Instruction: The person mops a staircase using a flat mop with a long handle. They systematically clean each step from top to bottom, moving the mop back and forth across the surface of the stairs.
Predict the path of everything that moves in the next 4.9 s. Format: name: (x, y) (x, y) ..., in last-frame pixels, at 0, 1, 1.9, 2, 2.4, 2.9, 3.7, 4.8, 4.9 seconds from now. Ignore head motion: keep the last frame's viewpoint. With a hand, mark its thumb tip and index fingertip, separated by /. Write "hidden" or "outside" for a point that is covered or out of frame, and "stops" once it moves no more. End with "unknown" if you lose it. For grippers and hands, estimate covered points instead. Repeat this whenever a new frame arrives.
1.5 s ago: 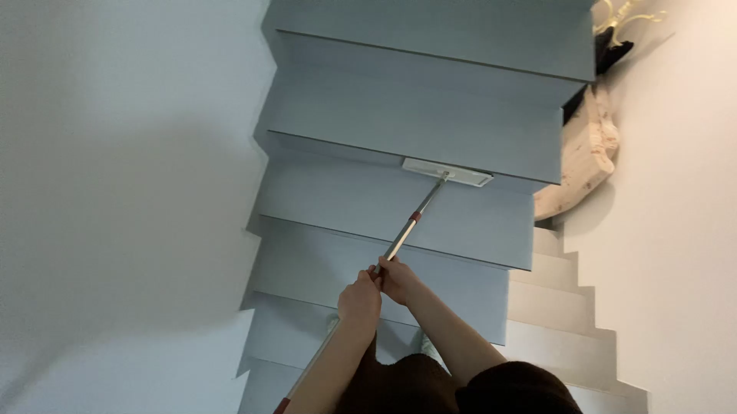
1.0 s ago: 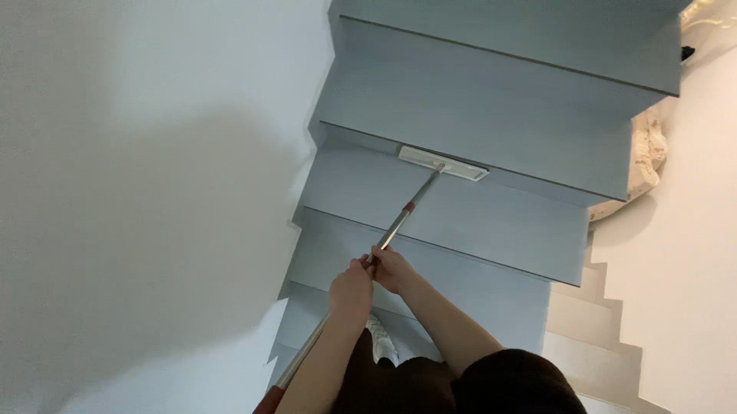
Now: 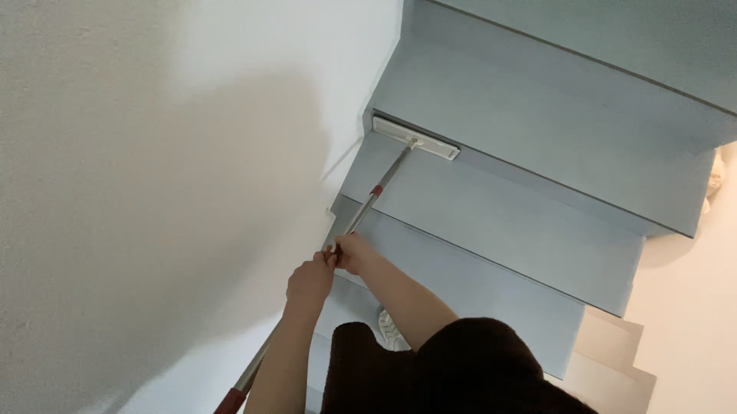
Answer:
flat mop with long metal handle: (377, 191) (421, 229) (402, 231) (394, 236) (387, 223) (394, 190) (391, 200) (418, 221) (422, 217)
left hand: (332, 256)/(322, 268) (325, 371)/(347, 328) (362, 331)/(372, 340) (359, 338)/(369, 346) (370, 339)/(370, 325) (371, 290)/(369, 259) (364, 298)/(360, 270) (394, 320)/(388, 295) (399, 313)/(395, 289)
right hand: (333, 239)/(338, 237) (367, 286)/(377, 287) (367, 288)/(385, 286) (369, 294)/(379, 294) (372, 278)/(383, 261) (376, 243)/(389, 222) (360, 251)/(378, 227) (391, 296)/(391, 295) (399, 292)/(403, 292)

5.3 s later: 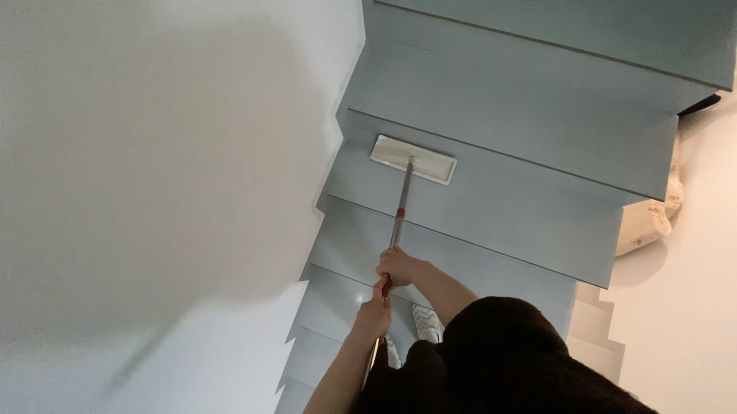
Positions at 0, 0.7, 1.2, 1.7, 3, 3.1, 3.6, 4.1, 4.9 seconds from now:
flat mop with long metal handle: (401, 213) (399, 260) (428, 225) (440, 208) (439, 245) (446, 236) (459, 215) (461, 220) (478, 243)
left hand: (387, 297)/(382, 277) (366, 360)/(365, 329) (400, 308)/(397, 284) (419, 285)/(414, 267) (405, 331)/(400, 308) (414, 321)/(413, 297) (438, 298)/(431, 276) (437, 301)/(434, 278) (437, 324)/(437, 301)
right hand: (390, 280)/(394, 279) (363, 349)/(371, 333) (399, 294)/(409, 288) (418, 273)/(424, 274) (403, 311)/(403, 306) (415, 301)/(418, 304) (437, 282)/(441, 283) (435, 290)/(439, 289) (440, 305)/(445, 311)

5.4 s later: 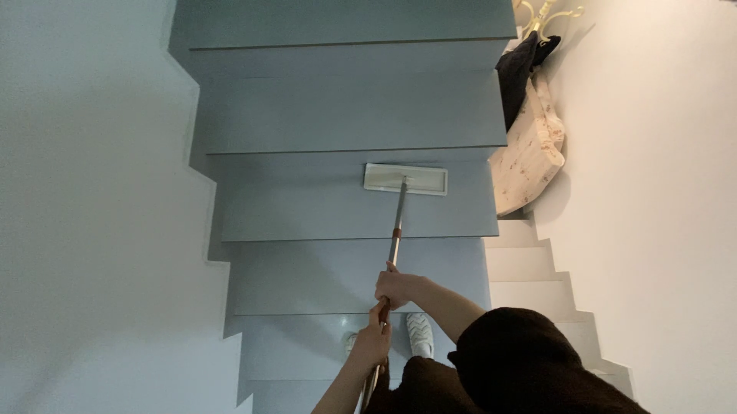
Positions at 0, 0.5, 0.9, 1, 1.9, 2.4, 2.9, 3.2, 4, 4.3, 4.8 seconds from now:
flat mop with long metal handle: (396, 232) (405, 231) (420, 221) (424, 220) (433, 228) (372, 236) (271, 246) (260, 249) (335, 258) (385, 245) (440, 234)
left hand: (389, 324)/(380, 303) (397, 323)/(389, 298) (410, 308)/(402, 287) (413, 307)/(407, 285) (389, 299)/(393, 279) (330, 326)/(331, 303) (237, 359)/(238, 333) (242, 364)/(238, 338) (345, 382)/(334, 340) (385, 360)/(375, 321) (416, 333)/(418, 295)
right hand: (391, 307)/(392, 302) (399, 305)/(402, 303) (407, 294)/(412, 290) (407, 291)/(416, 289) (387, 282)/(389, 281) (329, 298)/(331, 294) (270, 319)/(268, 317) (266, 325)/(267, 325) (347, 337)/(349, 338) (386, 322)/(390, 322) (415, 305)/(423, 300)

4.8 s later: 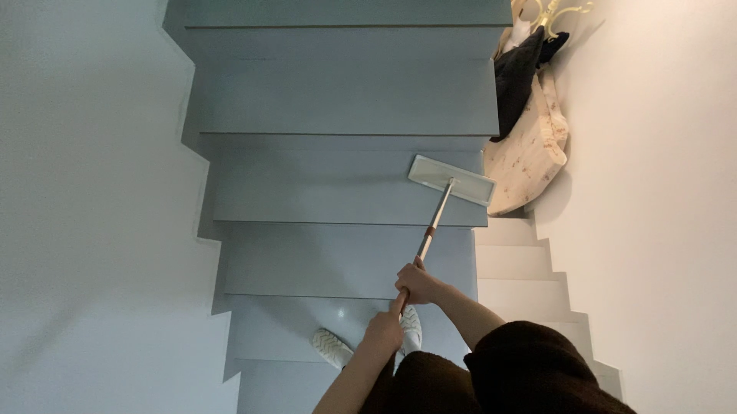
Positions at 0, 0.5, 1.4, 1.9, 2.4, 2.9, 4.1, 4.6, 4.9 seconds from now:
flat mop with long metal handle: (431, 231) (419, 241) (292, 234) (260, 236) (293, 254) (361, 264) (391, 219) (305, 212) (265, 198)
left hand: (398, 327)/(403, 290) (355, 310)/(372, 282) (233, 345)/(241, 306) (237, 360)/(231, 320) (276, 382)/(274, 339) (334, 391)/(333, 347) (369, 305)/(365, 281) (290, 306)/(282, 282) (239, 294)/(235, 270)
right hand: (401, 300)/(410, 295) (372, 294)/(376, 287) (266, 304)/(271, 303) (263, 313)/(263, 317) (295, 336)/(298, 338) (348, 346)/(352, 347) (373, 283)/(379, 285) (300, 278)/(306, 281) (260, 264)/(266, 269)

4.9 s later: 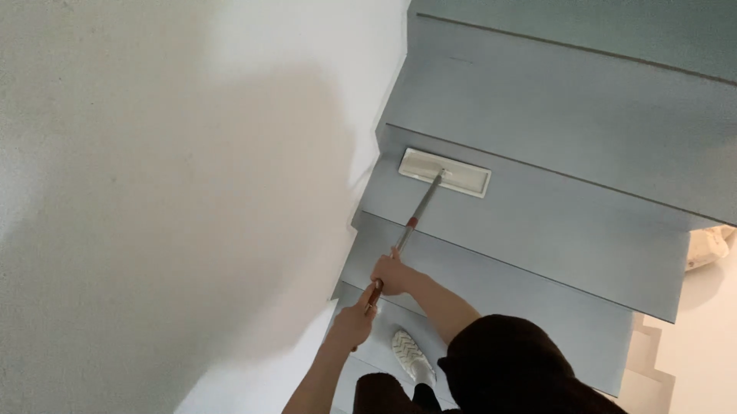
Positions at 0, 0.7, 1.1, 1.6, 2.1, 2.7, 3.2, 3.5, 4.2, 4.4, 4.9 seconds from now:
flat mop with long metal handle: (412, 223) (390, 256) (403, 272) (418, 241) (426, 221) (431, 233) (472, 259) (504, 268) (599, 294) (611, 290) (601, 272)
left hand: (374, 307)/(371, 282) (357, 356)/(352, 331) (369, 372)/(363, 347) (394, 351)/(388, 325) (408, 324)/(401, 299) (414, 331)/(409, 334) (454, 360)/(450, 367) (482, 371)/(474, 376) (561, 387)/(546, 386) (575, 379)/(559, 382) (564, 359)/(547, 358)
right hand: (382, 281)/(388, 289) (364, 335)/(361, 333) (377, 367)/(373, 352) (392, 300)/(398, 295) (406, 278)/(409, 270) (416, 277)/(413, 272) (457, 307)/(457, 296) (486, 316)/(485, 311) (573, 333)/(575, 337) (583, 327)/(583, 327) (571, 309)/(572, 312)

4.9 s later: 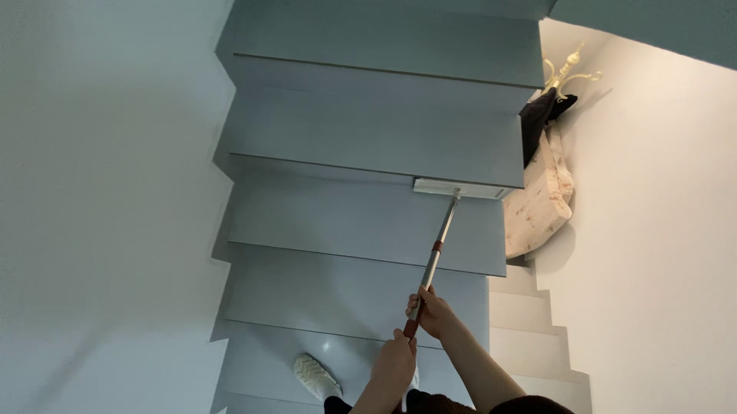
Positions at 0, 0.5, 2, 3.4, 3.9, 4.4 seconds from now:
flat mop with long metal handle: (438, 246) (392, 239) (282, 246) (417, 252) (458, 249) (450, 243)
left hand: (414, 339)/(404, 342) (369, 335)/(358, 340) (263, 351)/(260, 364) (397, 345)/(389, 353) (432, 333)/(422, 338) (424, 332)/(413, 335)
right hand: (421, 287)/(422, 290) (376, 280)/(376, 284) (272, 293)/(270, 297) (399, 293)/(400, 296) (437, 284)/(438, 290) (430, 281)/(431, 285)

